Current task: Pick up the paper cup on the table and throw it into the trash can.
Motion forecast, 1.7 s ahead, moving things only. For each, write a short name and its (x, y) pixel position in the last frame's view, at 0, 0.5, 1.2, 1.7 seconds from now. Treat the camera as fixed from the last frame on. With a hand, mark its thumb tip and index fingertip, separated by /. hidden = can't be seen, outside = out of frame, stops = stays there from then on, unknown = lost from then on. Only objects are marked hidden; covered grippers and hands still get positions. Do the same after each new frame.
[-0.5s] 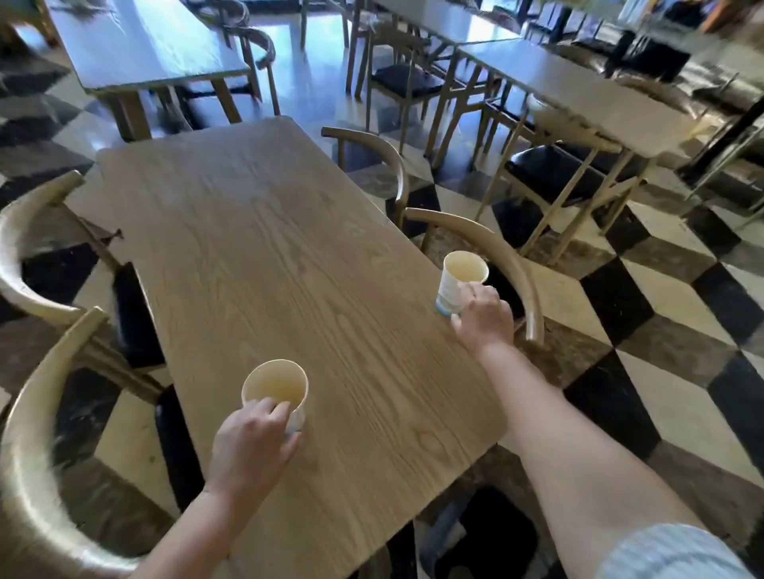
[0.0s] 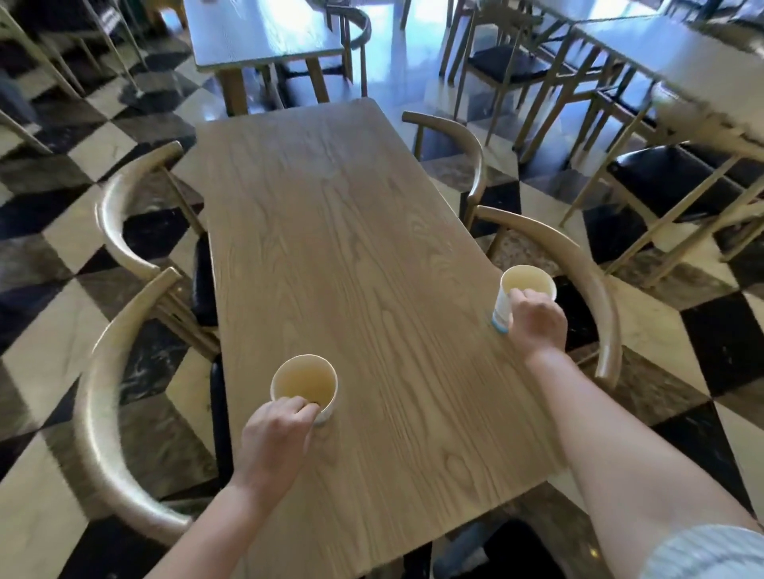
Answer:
white paper cup: (306, 387) (332, 378) outside outside
white paper cup: (522, 295) (487, 326) outside outside
left hand: (299, 445)/(306, 434) (322, 404)/(322, 411) outside outside
right hand: (522, 316)/(521, 311) (495, 347)/(500, 347) outside outside

